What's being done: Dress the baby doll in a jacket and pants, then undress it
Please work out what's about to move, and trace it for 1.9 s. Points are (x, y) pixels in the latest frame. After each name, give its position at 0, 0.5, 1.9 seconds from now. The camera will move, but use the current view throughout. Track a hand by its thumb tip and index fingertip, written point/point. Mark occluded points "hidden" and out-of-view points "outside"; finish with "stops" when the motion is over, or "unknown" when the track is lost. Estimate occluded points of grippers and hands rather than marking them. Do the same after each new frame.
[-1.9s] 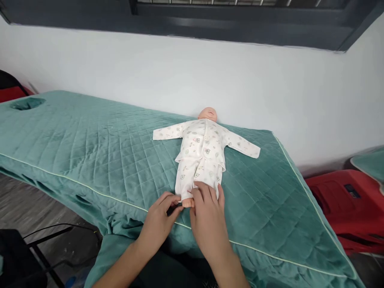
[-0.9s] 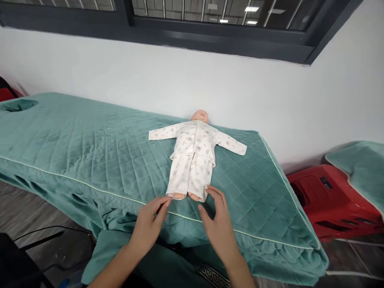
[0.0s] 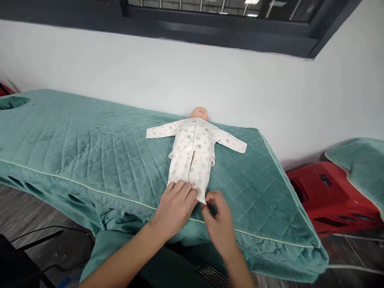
left hand: (197, 196)/(195, 195) (190, 196)/(192, 196) (170, 192)/(175, 187)
right hand: (205, 202)/(205, 204) (199, 198)/(202, 195) (190, 195)/(183, 191)

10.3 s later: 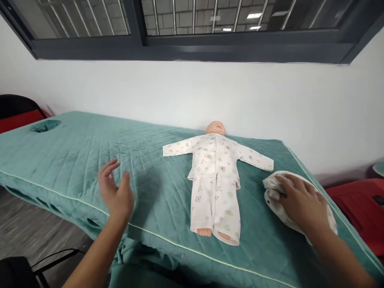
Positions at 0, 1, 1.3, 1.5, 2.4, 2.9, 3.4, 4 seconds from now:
white garment with teal print: (298, 204) (309, 217) stops
left hand: (134, 170)/(128, 164) (213, 136)/(220, 134) (213, 137)/(218, 134) (213, 137)/(218, 134) (214, 142)/(218, 143) (217, 143)/(218, 143) (219, 146)/(223, 146) (216, 153)/(218, 157)
right hand: (276, 189)/(271, 177) (218, 139)/(217, 135) (218, 139)/(217, 136) (217, 139)/(216, 136) (220, 149)/(219, 143) (219, 148)/(217, 143) (222, 147)/(224, 146) (223, 148)/(218, 155)

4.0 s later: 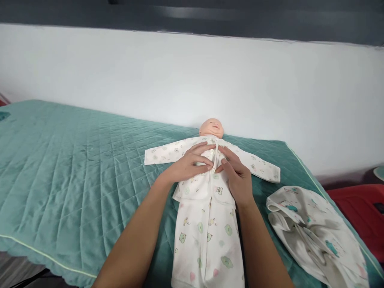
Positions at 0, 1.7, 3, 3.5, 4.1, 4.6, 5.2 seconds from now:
white printed baby jacket: (211, 170) (209, 168) (207, 163) (208, 160) stops
left hand: (211, 167)/(214, 171) (213, 160)/(210, 151) (190, 150)/(191, 149) (164, 149)/(171, 140) (178, 146)/(185, 140) (172, 149)/(177, 141) (176, 155)/(177, 143)
right hand: (222, 160)/(215, 169) (241, 154)/(235, 160) (231, 159)/(234, 150) (246, 161)/(250, 149) (233, 159)/(230, 147) (235, 157)/(236, 148) (239, 160)/(244, 152)

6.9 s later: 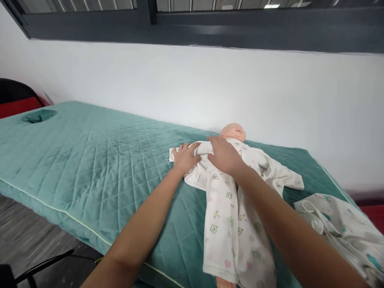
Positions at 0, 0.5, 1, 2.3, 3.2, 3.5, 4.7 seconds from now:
baby doll: (234, 181) (234, 181) (236, 183) (241, 183) (242, 183) (232, 182) (227, 179)
white printed baby jacket: (199, 173) (197, 172) (198, 172) (205, 171) (290, 187) (293, 190) (287, 184)
left hand: (197, 155)/(199, 144) (195, 150)/(198, 144) (193, 149)/(196, 142) (198, 153)/(198, 142) (270, 162)/(268, 157) (266, 167)/(265, 164) (258, 156)/(259, 150)
right hand: (212, 153)/(207, 142) (199, 151)/(201, 144) (198, 151)/(198, 146) (240, 138)/(236, 133) (272, 160)/(269, 159) (271, 159)/(265, 160) (275, 158)/(268, 160)

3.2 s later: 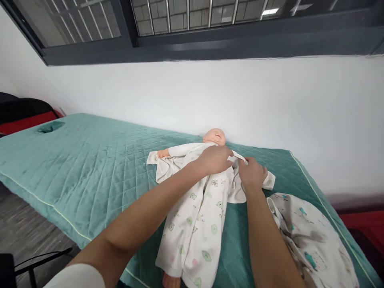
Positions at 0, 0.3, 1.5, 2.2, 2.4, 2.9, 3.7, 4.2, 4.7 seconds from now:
baby doll: (204, 181) (202, 181) (196, 178) (189, 176) (189, 178) (191, 179) (189, 180) (183, 171) (183, 171)
white printed baby jacket: (236, 182) (238, 186) (237, 180) (232, 179) (233, 180) (232, 178) (225, 177) (210, 150) (210, 150)
left hand: (230, 161)/(232, 156) (234, 167)/(236, 165) (228, 156)/(232, 151) (217, 148)/(222, 143) (219, 150)/(223, 147) (223, 156)/(226, 153) (212, 159)/(212, 150) (208, 167)/(211, 150) (198, 167)/(205, 156)
right hand: (242, 161)/(243, 159) (241, 159)/(239, 161) (247, 159)/(243, 161) (249, 158)/(247, 158) (248, 158)/(246, 156) (246, 158)/(244, 154) (249, 154)/(254, 152) (243, 153)/(241, 147) (202, 151)/(193, 152)

